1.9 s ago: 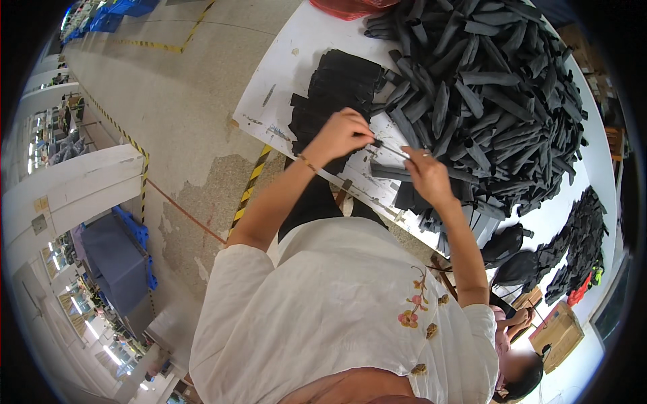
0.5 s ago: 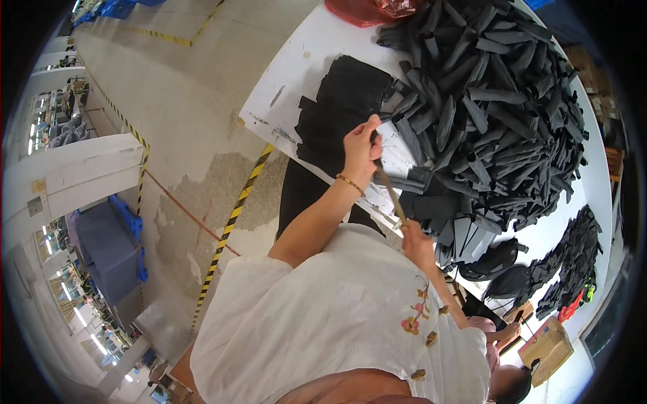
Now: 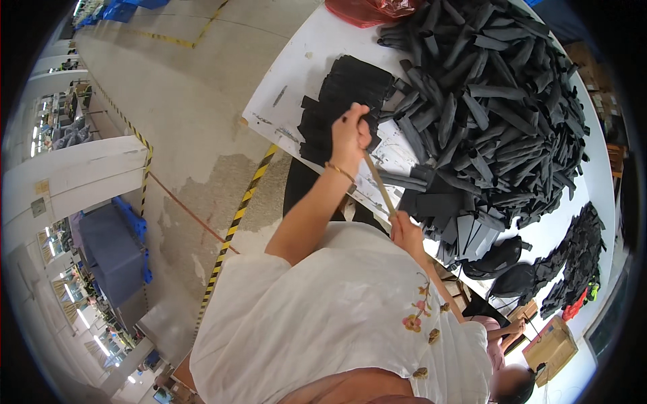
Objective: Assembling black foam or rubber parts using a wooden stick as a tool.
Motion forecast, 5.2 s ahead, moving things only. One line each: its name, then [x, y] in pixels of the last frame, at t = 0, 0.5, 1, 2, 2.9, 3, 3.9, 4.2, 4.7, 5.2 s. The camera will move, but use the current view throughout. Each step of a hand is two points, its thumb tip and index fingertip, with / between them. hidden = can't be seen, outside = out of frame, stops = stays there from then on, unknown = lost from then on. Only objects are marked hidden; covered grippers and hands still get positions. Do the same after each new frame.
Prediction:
wooden stick: [378, 182] [410, 124] [443, 111] [403, 148] [367, 161] [365, 168] [412, 115] [538, 116] [441, 109] [397, 155]
black fabric sleeve: [358, 131] [392, 157] [404, 152] hidden hidden hidden hidden hidden hidden hidden
black fabric sleeve: hidden hidden hidden [361, 118] [356, 134] [347, 132] [401, 155] [450, 145] hidden hidden
left hand: [359, 106]/[367, 114] [364, 121]/[375, 126] [405, 162]/[403, 160] [358, 119]/[359, 116] [349, 107]/[354, 115] [341, 102]/[344, 112] [408, 162]/[403, 167] [419, 171]/[416, 185] [359, 138]/[361, 135] [366, 128]/[368, 126]
right hand: [392, 219]/[393, 220] [394, 162]/[399, 163] [413, 152]/[412, 158] [432, 174]/[432, 164] [370, 176]/[375, 175] [373, 192]/[376, 192] [412, 156]/[413, 154] [495, 121]/[490, 120] [460, 152]/[458, 145] [421, 177]/[421, 169]

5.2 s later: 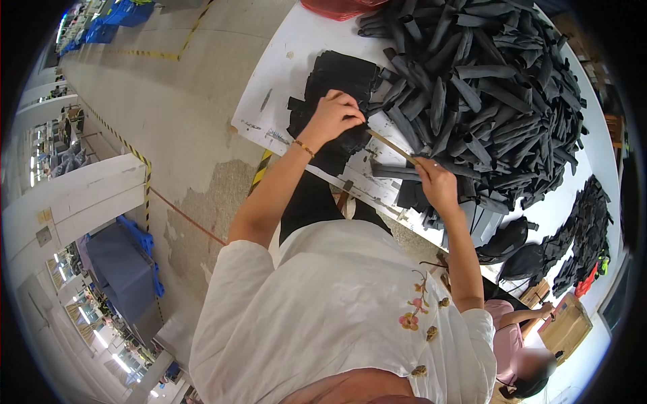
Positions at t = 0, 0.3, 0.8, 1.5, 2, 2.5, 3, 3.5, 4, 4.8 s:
wooden stick: [393, 147] [368, 132] [362, 135] [431, 133] [481, 87] [591, 78] [395, 150] [372, 130] [366, 159] [398, 133]
black fabric sleeve: [354, 121] [369, 133] [361, 133] [375, 140] [423, 140] [539, 61] hidden hidden hidden hidden
black fabric sleeve: hidden hidden hidden hidden hidden hidden [348, 122] [374, 133] [346, 131] [366, 142]
left hand: [359, 123]/[360, 121] [345, 111]/[329, 96] [355, 110]/[358, 117] [340, 99]/[348, 109] [413, 154]/[410, 169] [363, 143]/[367, 136] [353, 120]/[354, 118] [362, 118]/[352, 104] [339, 102]/[341, 110] [338, 112]/[344, 118]
right hand: [419, 168]/[419, 160] [389, 160]/[388, 149] [375, 165]/[376, 164] [395, 176]/[404, 168] [440, 119]/[436, 123] [576, 74]/[574, 77] [428, 173]/[427, 166] [393, 157]/[393, 144] [379, 179]/[383, 180] [383, 165]/[388, 153]

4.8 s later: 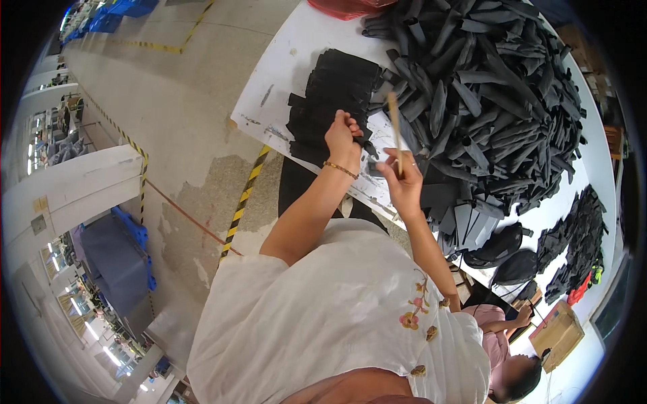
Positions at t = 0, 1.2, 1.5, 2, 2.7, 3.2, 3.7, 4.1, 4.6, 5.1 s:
wooden stick: [396, 133] [426, 118] [404, 145] [360, 132] [377, 181] [382, 187] [406, 99] [514, 90] [468, 84] [400, 148]
black fabric sleeve: hidden hidden [356, 118] [361, 133] [346, 133] [342, 133] [379, 135] [442, 131] hidden hidden
left hand: [338, 110]/[344, 117] [363, 127]/[365, 125] [360, 120]/[362, 117] [344, 113]/[348, 106] [337, 101]/[342, 111] [319, 94]/[325, 102] [360, 103]/[366, 114] [415, 158]/[414, 173] [362, 133]/[364, 132] [370, 126]/[372, 123]
right hand: [381, 164]/[386, 152] [453, 152]/[454, 145] [434, 169]/[434, 161] [386, 163]/[383, 150] [390, 218]/[397, 216] [393, 228]/[395, 233] [390, 139]/[392, 139] [470, 108]/[465, 109] [482, 127]/[474, 123] [424, 168]/[424, 159]

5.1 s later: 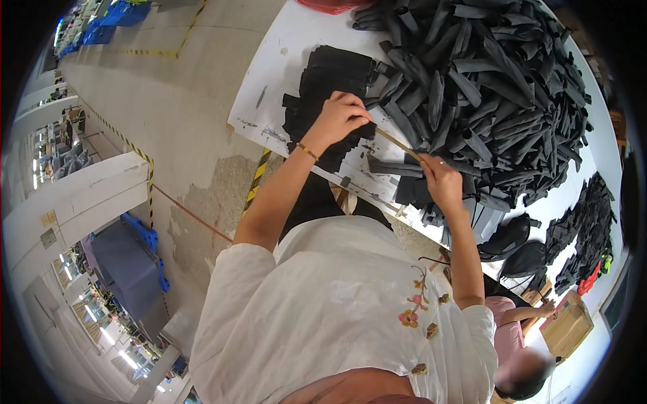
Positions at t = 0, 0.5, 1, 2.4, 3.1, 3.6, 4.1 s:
wooden stick: [398, 143] [347, 119] [373, 176] [411, 161] [425, 95] [397, 104] [421, 98]
black fabric sleeve: [359, 121] [347, 121] [352, 133] [358, 113] [384, 147] [381, 148] [376, 153]
left hand: [366, 122]/[368, 119] [357, 119]/[367, 122] [352, 109]/[355, 118] [331, 72]/[341, 81] [386, 154]/[385, 147] [380, 131]/[383, 134] [382, 125]/[380, 138]
right hand: [425, 163]/[424, 153] [373, 151]/[374, 141] [385, 202]/[389, 204] [404, 201]/[414, 197] [400, 151]/[408, 142] [393, 151]/[390, 155] [398, 139]/[395, 141]

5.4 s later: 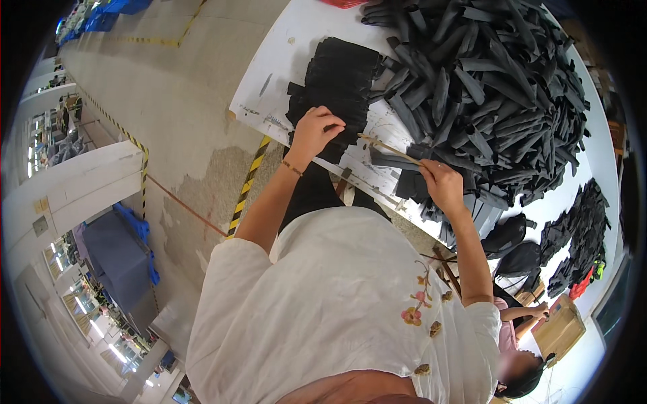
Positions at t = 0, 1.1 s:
wooden stick: [391, 150] [367, 120]
black fabric sleeve: [340, 133] [368, 120]
left hand: [341, 129]/[341, 125] [350, 112]/[326, 93]
right hand: [424, 169]/[425, 162] [390, 155]/[390, 141]

